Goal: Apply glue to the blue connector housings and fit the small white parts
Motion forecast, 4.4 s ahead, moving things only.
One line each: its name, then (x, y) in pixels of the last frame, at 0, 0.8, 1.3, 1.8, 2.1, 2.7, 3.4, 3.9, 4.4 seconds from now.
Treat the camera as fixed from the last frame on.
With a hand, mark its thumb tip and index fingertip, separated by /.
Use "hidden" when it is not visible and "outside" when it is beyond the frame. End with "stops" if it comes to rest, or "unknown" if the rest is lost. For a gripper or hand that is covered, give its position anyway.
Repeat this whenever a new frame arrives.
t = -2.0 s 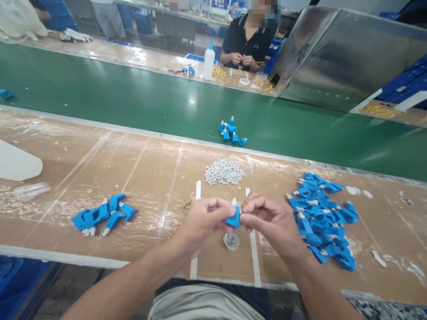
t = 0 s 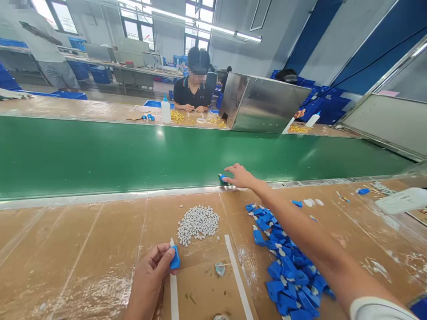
blue connector housing: (174, 258) (179, 255) (185, 255) (182, 258) (182, 257) (193, 263) (224, 289) (221, 289) (226, 298)
small white part: hidden hidden hidden hidden hidden (208, 256) outside outside hidden
left hand: (179, 248)/(176, 249) (173, 251)/(174, 256) (171, 251)/(173, 257) (161, 256)/(165, 259) (159, 256)/(163, 258) (174, 285)/(180, 283) outside outside outside
right hand: (227, 180)/(226, 175) (209, 204)/(209, 205) (181, 212)/(185, 210) (185, 210)/(187, 210) (180, 215)/(182, 209) (207, 257)/(211, 264) outside outside outside

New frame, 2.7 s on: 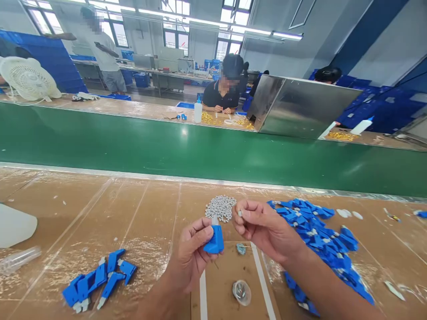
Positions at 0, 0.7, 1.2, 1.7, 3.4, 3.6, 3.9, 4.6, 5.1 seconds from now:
blue connector housing: (214, 240) (241, 266) (239, 266) (243, 274) (180, 162) stops
blue connector housing: hidden hidden hidden hidden hidden (272, 191) (252, 234) (224, 274) (253, 304)
thin wooden glue stick: hidden hidden hidden hidden hidden hidden hidden (257, 291) (274, 290)
small white part: (240, 213) (277, 275) (265, 273) hidden hidden hidden hidden hidden hidden
left hand: (214, 228)/(215, 232) (268, 274)/(265, 271) (262, 277)/(258, 265) (267, 284)/(264, 272) (283, 197)/(278, 192) (281, 188)/(277, 189) (260, 231)/(256, 230) (224, 264)/(231, 263) (250, 288)/(260, 307)
right hand: (241, 212)/(241, 221) (282, 274)/(278, 283) (269, 274)/(265, 280) (276, 281)/(280, 286) unknown

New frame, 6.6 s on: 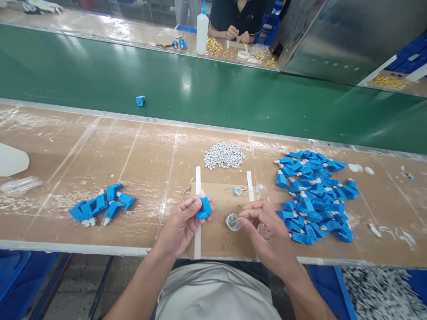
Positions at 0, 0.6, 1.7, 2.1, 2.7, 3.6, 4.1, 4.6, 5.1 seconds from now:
blue connector housing: (204, 208) (203, 209) (215, 211) (228, 221) (232, 224) (237, 221) (222, 149) (182, 109) (182, 109)
small white part: hidden hidden (258, 204) (254, 217) (244, 220) hidden hidden hidden hidden
left hand: (202, 200)/(209, 202) (195, 201)/(202, 206) (216, 205)/(221, 214) (230, 219)/(238, 221) (234, 223)/(239, 219) (252, 221)/(253, 221) (229, 147)/(228, 148) (262, 134)/(261, 130) (285, 142)/(279, 143)
right hand: (244, 220)/(241, 221) (238, 169)/(239, 174) (261, 205)/(254, 202) (254, 218)/(249, 219) (246, 222)/(243, 226) (253, 220)/(258, 224) (267, 205)/(260, 206) (302, 226)/(292, 235) (304, 235)/(296, 246)

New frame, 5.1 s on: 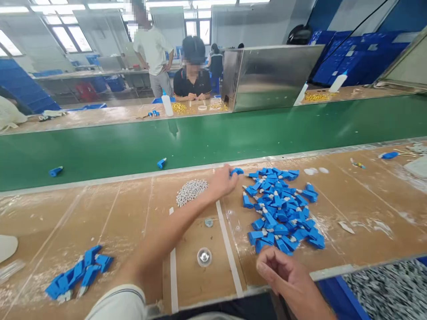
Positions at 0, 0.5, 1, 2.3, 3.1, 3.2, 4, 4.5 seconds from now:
blue connector housing: (236, 172) (201, 235) (203, 243) (220, 259) (206, 255) (206, 255) (210, 254) (213, 244)
left hand: (236, 174)/(235, 174) (188, 242)/(188, 241) (182, 247)/(192, 243) (190, 254)/(199, 264) (176, 251)/(186, 249) (176, 252)/(186, 250) (173, 253)/(185, 252) (168, 250)/(180, 246)
right hand: (259, 261)/(262, 274) (209, 252)/(210, 252) (210, 254)/(211, 261) (212, 257)/(205, 261) (200, 205)/(198, 208) (199, 205)/(197, 208) (199, 206)/(198, 209) (182, 229)/(191, 235)

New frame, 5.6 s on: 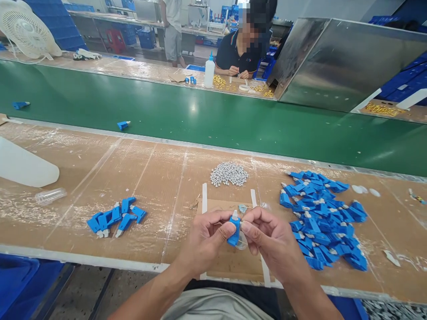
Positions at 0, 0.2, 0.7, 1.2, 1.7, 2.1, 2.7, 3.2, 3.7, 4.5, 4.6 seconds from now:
blue connector housing: (234, 231) (241, 228) (181, 164) (137, 118) stops
blue connector housing: hidden hidden hidden hidden (243, 212) (224, 224) (230, 236) (235, 243) (234, 243) (214, 231) (213, 230)
thin wooden glue stick: hidden hidden hidden hidden hidden (247, 242) (257, 233) (247, 233) (245, 234) hidden hidden
left hand: (238, 223)/(247, 227) (245, 226)/(256, 234) (227, 126)/(222, 127) (297, 191)/(284, 191) (252, 202)/(244, 207) (229, 214)/(225, 219) (230, 229)/(234, 229) (234, 236)/(242, 236) (236, 237)/(241, 236) (212, 224)/(216, 221) (211, 223)/(216, 221)
right hand: (242, 223)/(243, 229) (249, 221)/(254, 229) (293, 247)/(286, 258) (320, 256)/(315, 270) (251, 243)/(250, 242) (249, 241)/(245, 245) (268, 232)/(263, 230) (258, 236)/(253, 233) (254, 238)/(248, 239) (233, 187)/(233, 190) (231, 184)/(230, 188)

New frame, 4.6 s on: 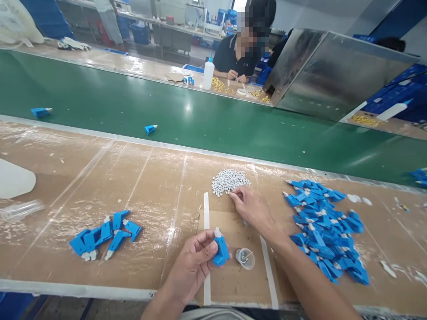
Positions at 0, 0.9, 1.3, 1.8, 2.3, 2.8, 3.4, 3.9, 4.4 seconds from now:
blue connector housing: (221, 251) (220, 249) (239, 257) (243, 257) (254, 258) (259, 264) (255, 259) (264, 249) hidden
small white part: hidden (239, 212) (269, 238) (278, 234) (287, 247) (266, 251) hidden hidden hidden
left hand: (219, 242)/(222, 239) (219, 242)/(223, 237) (238, 247)/(241, 243) (243, 249)/(246, 244) (251, 250)/(252, 241) (257, 256)/(258, 248) (258, 254)/(258, 245) (277, 243)/(275, 234) (246, 127)/(241, 119)
right hand: (234, 194)/(234, 198) (240, 209)/(239, 208) (271, 238)/(268, 240) (282, 235)/(273, 238) (288, 247)/(278, 246) (268, 252)/(264, 256) (264, 255)/(261, 258) (275, 244)/(274, 246) (326, 240)/(324, 249)

